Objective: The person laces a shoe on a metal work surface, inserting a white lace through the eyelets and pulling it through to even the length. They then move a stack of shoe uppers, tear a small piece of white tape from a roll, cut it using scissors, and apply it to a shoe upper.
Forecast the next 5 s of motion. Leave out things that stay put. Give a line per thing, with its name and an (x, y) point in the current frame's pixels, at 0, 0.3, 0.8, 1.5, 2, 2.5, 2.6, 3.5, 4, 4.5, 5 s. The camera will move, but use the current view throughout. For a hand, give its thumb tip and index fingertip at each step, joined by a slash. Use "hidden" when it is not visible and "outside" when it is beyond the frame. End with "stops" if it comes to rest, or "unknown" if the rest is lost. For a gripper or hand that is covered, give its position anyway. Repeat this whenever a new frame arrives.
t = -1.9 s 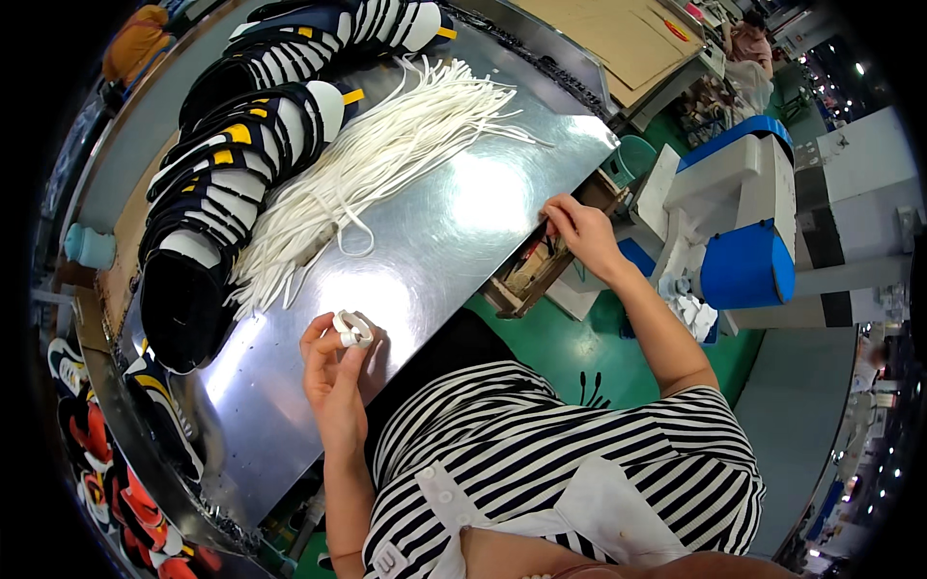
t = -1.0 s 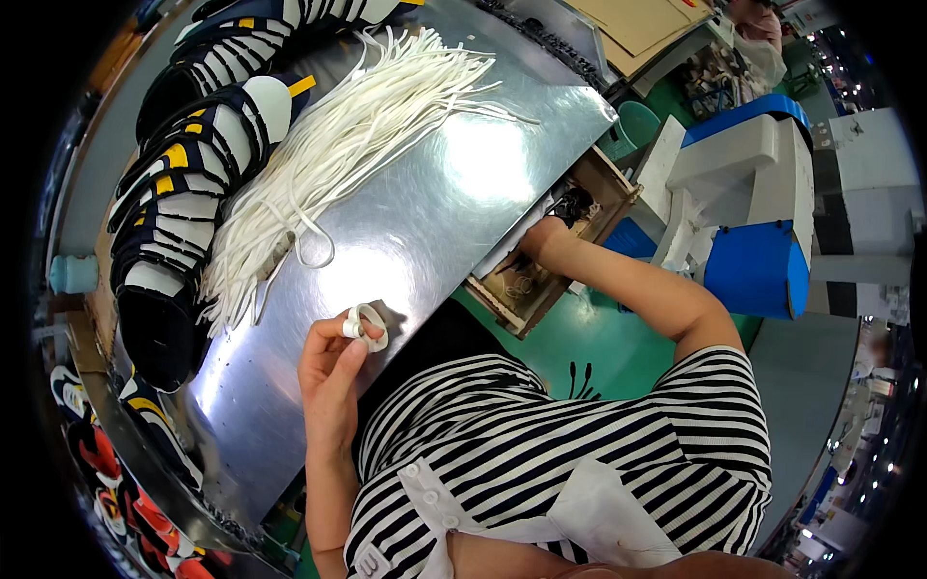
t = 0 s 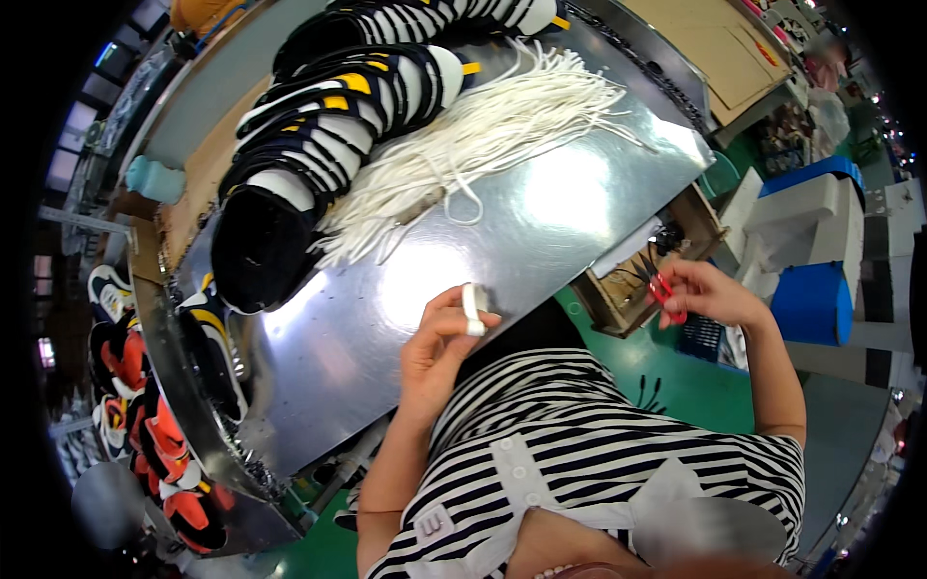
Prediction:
white tape roll: (471, 304) (470, 320) (509, 287) (541, 294) (545, 326) (536, 337) (531, 335) (509, 315) (613, 263) (670, 273) (663, 236)
red-handled scissors: (659, 287) (547, 312) (518, 334) (526, 348) (529, 361) (545, 375) (543, 375) (634, 259) (625, 279) (630, 278) (636, 277)
left hand: (472, 337)/(479, 331) (461, 347)/(466, 342) (488, 386)/(484, 345) (502, 388)/(511, 365) (499, 390)/(504, 384) (509, 403)/(508, 395) (508, 402)/(506, 393) (480, 392)/(486, 363) (538, 372)/(546, 318) (579, 315)/(595, 299) (531, 323)/(546, 298)
right hand: (664, 305)/(653, 294) (567, 342)/(544, 325) (530, 336)/(509, 339) (529, 340)/(524, 373) (530, 354)/(532, 397) (532, 353)/(533, 407) (528, 352)/(528, 407) (639, 260)/(626, 270) (629, 292)/(627, 283) (635, 288)/(622, 280) (666, 243)/(664, 237)

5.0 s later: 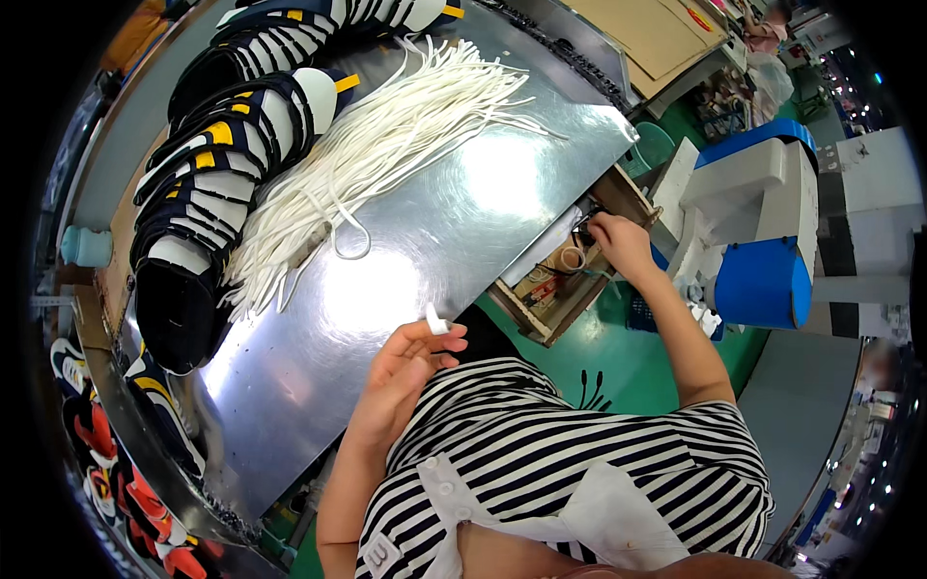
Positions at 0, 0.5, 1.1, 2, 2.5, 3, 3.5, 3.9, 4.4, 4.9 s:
wooden drawer: (574, 261) (564, 228) (564, 228) (564, 228) (564, 228) (564, 228) hidden hidden hidden hidden
black laced shoe upper: (165, 414) (165, 414) (165, 414) (165, 414) (165, 414) (165, 414) (165, 414) (161, 408) (141, 372) (138, 392)
left hand: (424, 364)/(447, 326) (367, 408)/(404, 354) (396, 411)/(381, 379) (372, 410)/(383, 380) (371, 413)/(357, 371) (332, 434)/(321, 357) (311, 412)/(304, 359) (191, 417)/(166, 419) (173, 375)/(151, 377) (167, 332)/(133, 350)
right hand: (590, 231)/(588, 224) (469, 283)/(452, 271) (382, 384)/(368, 372) (363, 363)/(372, 388) (342, 366)/(333, 383) (309, 358)/(288, 370) (313, 340)/(294, 336) (317, 233)/(308, 227) (333, 230)/(322, 221) (305, 237)/(293, 229)

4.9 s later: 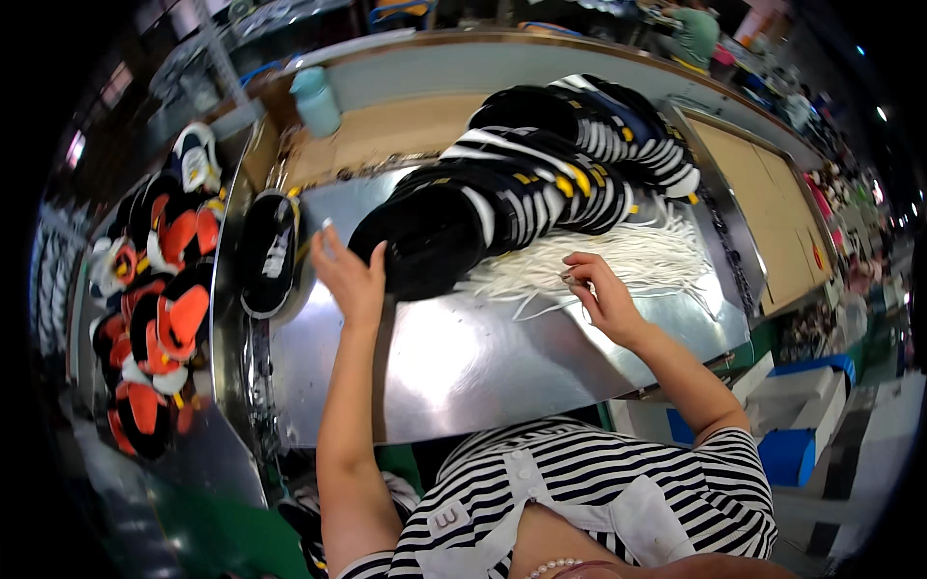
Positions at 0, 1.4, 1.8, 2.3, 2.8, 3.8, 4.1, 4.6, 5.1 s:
navy, white and yellow shoe upper: hidden (438, 316) (464, 352) (464, 352) (460, 337) (455, 344) (460, 331) (461, 346) (460, 347)
small lacing hook tool: hidden hidden (588, 275) hidden hidden (522, 304) (558, 318) (537, 343) (532, 343)
left hand: (388, 247)/(342, 226) (328, 361)/(362, 317) (377, 388)/(366, 375) (423, 351)/(411, 326) (461, 318)/(451, 334) (485, 314)/(501, 324) (476, 310)/(487, 311) (493, 342)/(499, 331) (492, 341)/(491, 329)
right hand: (575, 290)/(576, 280) (513, 258)/(514, 249) (567, 287)/(568, 284) (593, 263)/(592, 256) (523, 325)/(517, 328) (503, 298)/(500, 296) (527, 311)/(519, 311) (508, 347)/(506, 351) (524, 350)/(518, 344)

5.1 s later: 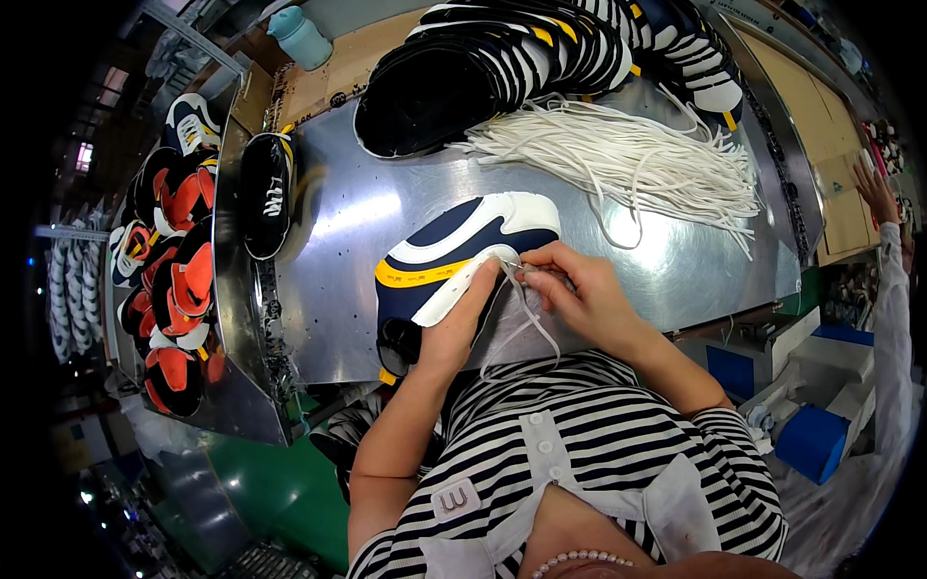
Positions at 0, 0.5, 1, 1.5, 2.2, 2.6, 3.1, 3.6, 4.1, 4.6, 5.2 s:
navy, white and yellow shoe upper: (461, 272) (457, 295) (461, 267) (452, 247) (439, 200) (479, 266) (483, 272) (482, 271) (488, 274) (487, 256) (476, 269)
white shoelace: (527, 316) (532, 322) (518, 326) (510, 307) (515, 285) (567, 298) (532, 245) (562, 244) (573, 238) (561, 318) (509, 331)
small lacing hook tool: (539, 269) (520, 265) (566, 217) (565, 191) (587, 229) (601, 256) (550, 185) (552, 286) (573, 253) (593, 219) (579, 242)
left hand: (492, 265)/(494, 250) (510, 290)/(506, 263) (493, 283)/(487, 262) (466, 285)/(457, 255) (439, 256)/(414, 231) (498, 298)/(489, 271) (523, 276)/(507, 276) (521, 267)/(508, 269) (529, 293)/(532, 281) (510, 301)/(511, 282) (506, 291)/(502, 286)
right hand: (528, 278)/(523, 269) (523, 271)/(525, 259) (532, 246)/(534, 212) (536, 194)/(544, 182) (594, 382)/(588, 373) (566, 272)/(557, 254) (522, 200)/(521, 177) (557, 291)/(559, 285) (536, 293)/(546, 274) (564, 239)/(576, 212) (539, 274)/(553, 226)

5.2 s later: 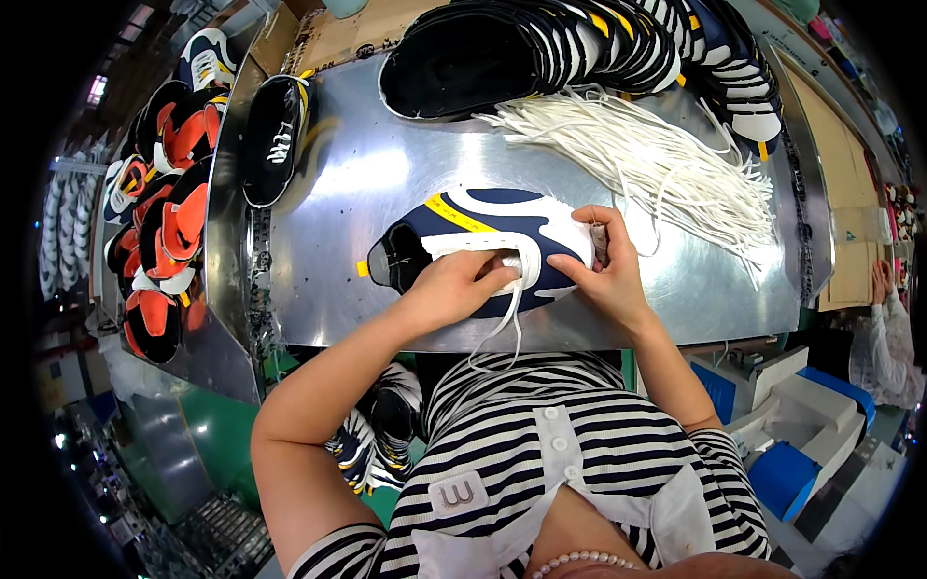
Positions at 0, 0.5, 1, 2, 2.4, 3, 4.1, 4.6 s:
navy, white and yellow shoe upper: (485, 249) (491, 248) (505, 264) (528, 220) (507, 223) (512, 225) (511, 234) (513, 235)
white shoelace: (510, 318) (520, 303) (533, 314) (573, 221) (520, 227) (503, 217) (537, 236) (541, 244)
small lacing hook tool: (598, 240) (605, 228) (606, 232) (624, 228) (588, 206) (557, 210) (557, 243) hidden
left hand: (514, 277)/(509, 271) (482, 226)/(486, 229) (500, 263)/(497, 254) (560, 237)/(560, 224) (458, 234)/(457, 225) (464, 220)/(466, 207) (530, 230)/(521, 225) (527, 235)/(523, 226)
right hand: (551, 265)/(574, 218) (567, 240)/(579, 215) (572, 249)/(578, 222) (592, 221)/(586, 203) (560, 208)/(554, 211) (526, 210)/(524, 199) (544, 246)/(558, 214) (561, 246)/(565, 230)

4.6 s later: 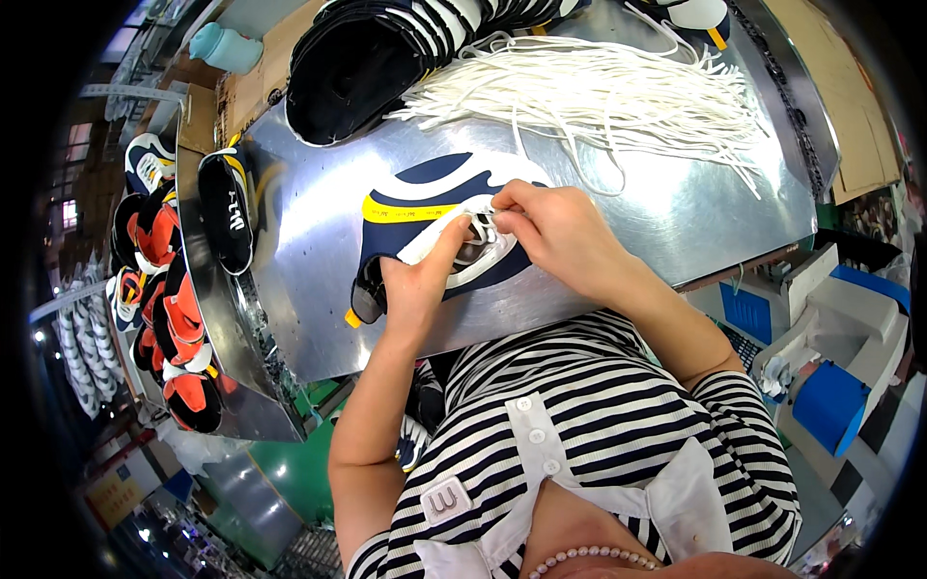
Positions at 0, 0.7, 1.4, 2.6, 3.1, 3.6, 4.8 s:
navy, white and yellow shoe upper: (449, 227) (448, 238) (447, 248) (452, 240) (472, 249) (470, 260) (455, 256)
white shoelace: (481, 226) (484, 236) (480, 237) (477, 229) (473, 283) (494, 257) (490, 269)
small lacing hook tool: hidden hidden hidden (479, 262) (477, 262) (509, 183) (488, 243)
left hand: (462, 222)/(458, 214) (470, 230)/(459, 207) (471, 280)/(460, 276) (484, 281)/(465, 271) (488, 296)/(470, 288) (486, 299)/(453, 257) (463, 261)/(443, 248)
right hand: (503, 221)/(504, 202) (470, 196)/(462, 173) (473, 164)/(473, 147) (483, 265)/(492, 246) (487, 273)/(477, 258) (487, 211)/(475, 186) (490, 251)/(501, 233)

